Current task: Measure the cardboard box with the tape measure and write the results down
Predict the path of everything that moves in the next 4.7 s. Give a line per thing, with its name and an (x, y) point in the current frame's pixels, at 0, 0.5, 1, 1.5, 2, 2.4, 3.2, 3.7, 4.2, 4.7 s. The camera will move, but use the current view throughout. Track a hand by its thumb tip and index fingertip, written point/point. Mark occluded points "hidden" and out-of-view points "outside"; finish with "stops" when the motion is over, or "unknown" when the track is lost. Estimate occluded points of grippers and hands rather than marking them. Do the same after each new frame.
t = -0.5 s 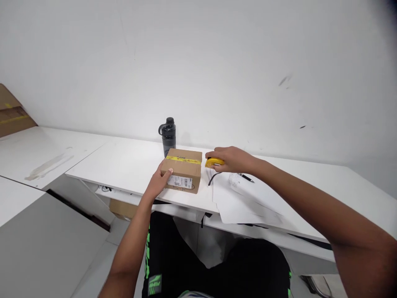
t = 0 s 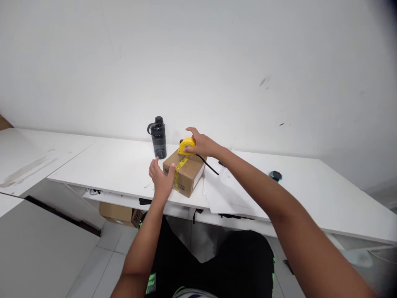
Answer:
small cardboard box with yellow tape: (184, 172) (186, 176) (185, 172) (186, 173) (187, 175) (187, 175) (187, 172) (187, 172) (187, 177) (177, 180)
yellow tape measure: (187, 147) (179, 152) (204, 162) (198, 159) (191, 156) (191, 157) (213, 166) (211, 164) (186, 154) (187, 149)
left hand: (174, 166)/(159, 158) (172, 162)/(170, 155) (172, 161)/(170, 152) (180, 163)/(181, 148) (178, 161)/(179, 150) (180, 162)/(179, 152) (181, 162)/(178, 151) (180, 162)/(178, 151) (181, 164)/(180, 151) (163, 186)/(150, 163)
right hand: (185, 151)/(185, 131) (176, 155)/(175, 145) (203, 166)/(200, 156) (196, 163)/(193, 154) (188, 159)/(185, 150) (189, 160)/(187, 152) (210, 170)/(207, 158) (208, 168)/(205, 157) (182, 157)/(181, 147) (182, 150)/(183, 138)

